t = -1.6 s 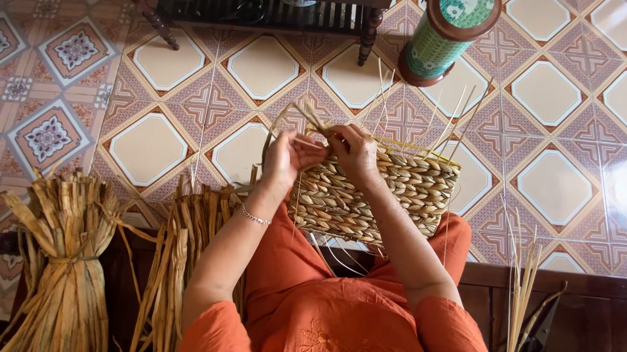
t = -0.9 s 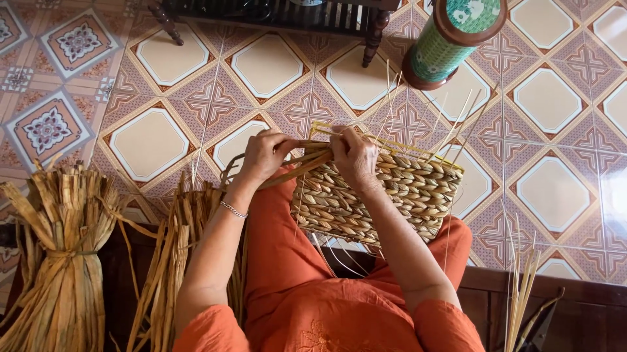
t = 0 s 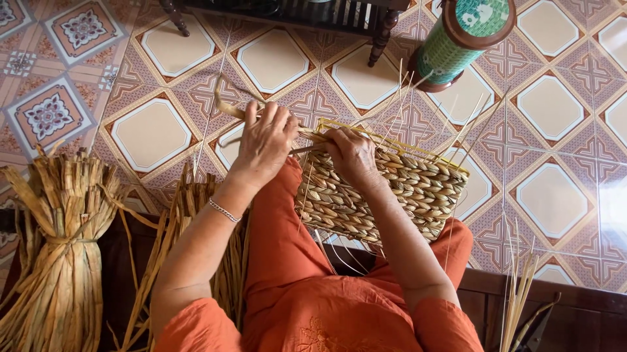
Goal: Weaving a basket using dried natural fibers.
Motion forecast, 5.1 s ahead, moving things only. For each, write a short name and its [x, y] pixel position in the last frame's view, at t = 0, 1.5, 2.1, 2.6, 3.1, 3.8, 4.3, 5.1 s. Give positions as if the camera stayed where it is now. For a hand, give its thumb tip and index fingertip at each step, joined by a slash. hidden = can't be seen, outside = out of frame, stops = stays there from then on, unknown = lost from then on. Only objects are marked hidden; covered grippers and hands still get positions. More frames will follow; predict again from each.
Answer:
dried fiber strand: [279, 127] [352, 94] [358, 72] [363, 80] [360, 104] [293, 124] [287, 139] [282, 112]
left hand: [285, 127]/[290, 117] [329, 158]/[331, 137] [322, 133]/[325, 137] [316, 133]/[320, 136] [323, 136]/[333, 137] [269, 119]/[274, 120] [255, 116]/[258, 120] [305, 119]/[305, 122]
right hand: [323, 141]/[326, 137] [331, 167]/[337, 161] [336, 170]/[338, 163] [334, 173]/[337, 161] [323, 167]/[331, 157] [337, 147]/[341, 124] [336, 152]/[341, 139] [339, 178]/[339, 173]

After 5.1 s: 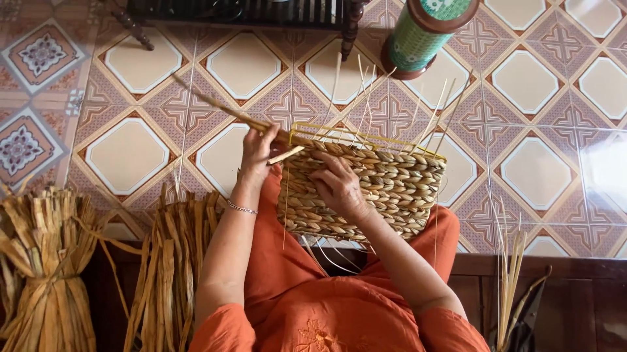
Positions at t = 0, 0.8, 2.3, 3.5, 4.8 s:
dried fiber strand: [250, 121] [378, 192] [314, 214] [314, 215] [315, 219]
left hand: [274, 125]/[276, 128] [303, 182]/[293, 173] [288, 133]/[296, 140] [295, 137]/[293, 128] [295, 130]/[298, 119]
right hand: [316, 180]/[316, 176] [321, 144]/[321, 143] [288, 187]/[293, 172] [324, 144]/[309, 134] [316, 142]/[324, 156]

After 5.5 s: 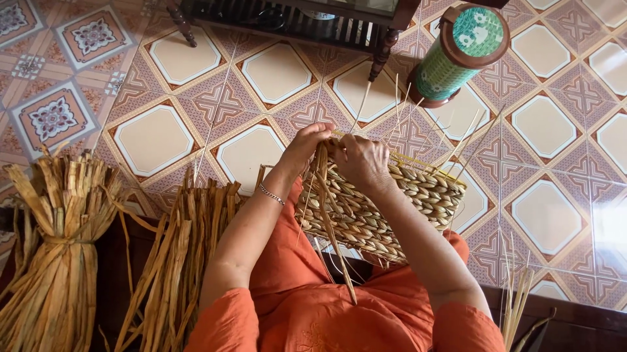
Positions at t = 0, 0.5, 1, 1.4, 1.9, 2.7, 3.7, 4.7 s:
dried fiber strand: hidden hidden hidden hidden hidden [249, 215] [387, 163] [359, 145]
left hand: [328, 132]/[334, 128] [332, 132]/[337, 129] [322, 129]/[324, 123] [326, 128]/[329, 126] [219, 191]/[204, 187] [262, 167]/[260, 164] [318, 155]/[342, 148] [343, 137]/[351, 136]
right hand: [337, 146]/[345, 150] [346, 150]/[352, 147] [339, 138]/[342, 141] [339, 139]/[343, 142] [334, 136]/[338, 141] [345, 155]/[344, 151] [381, 150]/[383, 147] [378, 138]/[359, 137]

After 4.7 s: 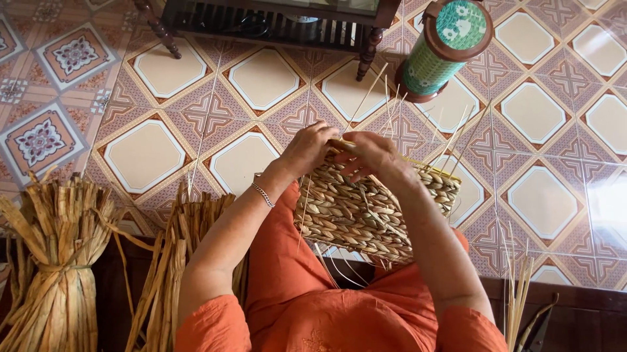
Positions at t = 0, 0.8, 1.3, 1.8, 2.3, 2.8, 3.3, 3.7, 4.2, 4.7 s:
dried fiber strand: hidden [366, 196] [369, 210] [387, 241] [351, 146] [366, 153] [362, 151] [409, 163] [433, 169] [438, 174]
dried fiber strand: [345, 146] [354, 146] [348, 154] [354, 158] [363, 177] [373, 200] [373, 200] [373, 200] [360, 177] [360, 153]
left hand: [330, 138]/[338, 136] [341, 146]/[337, 141] [324, 138]/[327, 137] [336, 136]/[342, 130] [331, 160]/[338, 155] [353, 172]/[338, 150] [347, 151]/[343, 152] [331, 155]/[332, 154] [341, 133]/[356, 105] [344, 152]/[352, 154]
right hand: [363, 137]/[346, 137] [370, 143]/[374, 151] [350, 155]/[360, 157] [345, 180]/[358, 177] [372, 141]/[370, 138] [378, 150]/[373, 156] [378, 151]/[376, 153] [350, 146]/[364, 143] [377, 153]/[378, 147] [380, 154]/[376, 148]

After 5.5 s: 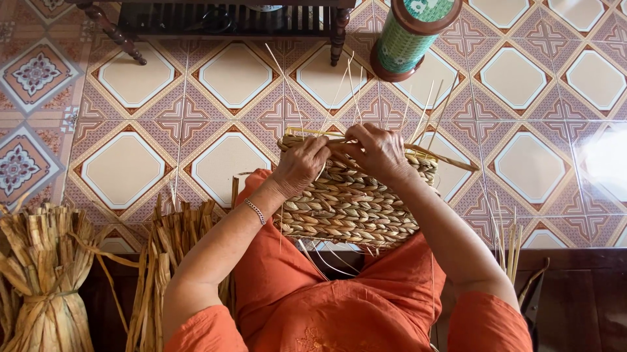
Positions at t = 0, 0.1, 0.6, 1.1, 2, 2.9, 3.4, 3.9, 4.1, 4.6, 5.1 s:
woven basket with yellow wire frame: [353, 192] [354, 191] [354, 188] [351, 191] [351, 193] [351, 193] [352, 195] [351, 197] [350, 197] [349, 195] [340, 192]
dried fiber strand: [416, 150] [417, 150] [361, 170] [361, 158] [380, 190] [379, 201] [355, 158] [390, 174] [425, 165] [375, 164] [370, 176]
dried fiber strand: [338, 147] [336, 145] [349, 153] [353, 151] [361, 143] [438, 176] [437, 176] [382, 199] [384, 202] [379, 202] [391, 164]
left hand: [325, 153]/[329, 146] [320, 147]/[322, 150] [328, 129]/[331, 122] [332, 138]/[337, 144] [345, 146]/[343, 144] [341, 134]/[342, 133] [339, 155]/[362, 141] [362, 163]/[349, 158] [354, 161]/[349, 153] [356, 140]/[355, 134] [346, 145]/[336, 147]
right hand: [337, 145]/[351, 138] [340, 145]/[355, 145] [371, 159]/[375, 167] [368, 165]/[367, 163] [364, 146]/[369, 139] [354, 181]/[370, 161] [362, 157]/[371, 159] [367, 150]/[371, 152] [361, 155]/[376, 152] [371, 164]/[385, 162] [394, 201]/[394, 189]

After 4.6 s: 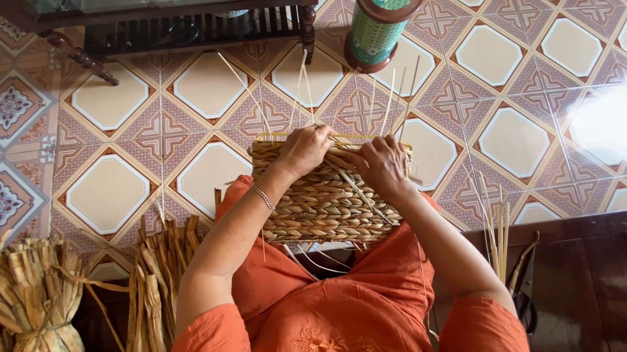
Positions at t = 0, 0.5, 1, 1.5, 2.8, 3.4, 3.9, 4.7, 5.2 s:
woven basket with yellow wire frame: [330, 191] [323, 188] [327, 187] [327, 190] [316, 191] [321, 194] [322, 195] [328, 194] [327, 195]
dried fiber strand: [353, 156] [350, 168] [376, 166] [330, 174] [328, 173] [334, 184] [338, 186] stops
dried fiber strand: [361, 194] [370, 154] [361, 155] [344, 183] [359, 177] [374, 196] [381, 192] [368, 220] [374, 201]
left hand: [331, 135]/[329, 128] [323, 140]/[313, 143] [328, 148]/[327, 151] [322, 156]/[321, 151] [313, 149]/[315, 147] [317, 164]/[318, 155] [323, 153]/[333, 140] [327, 165]/[333, 156] [325, 175]/[338, 158]
right hand: [348, 157]/[362, 153] [376, 191]/[375, 179] [406, 154]/[402, 148] [334, 172]/[330, 160] [368, 149]/[359, 136] [339, 145]/[344, 148] [336, 161]/[334, 167] [339, 162]/[332, 165] [347, 166]/[344, 169]

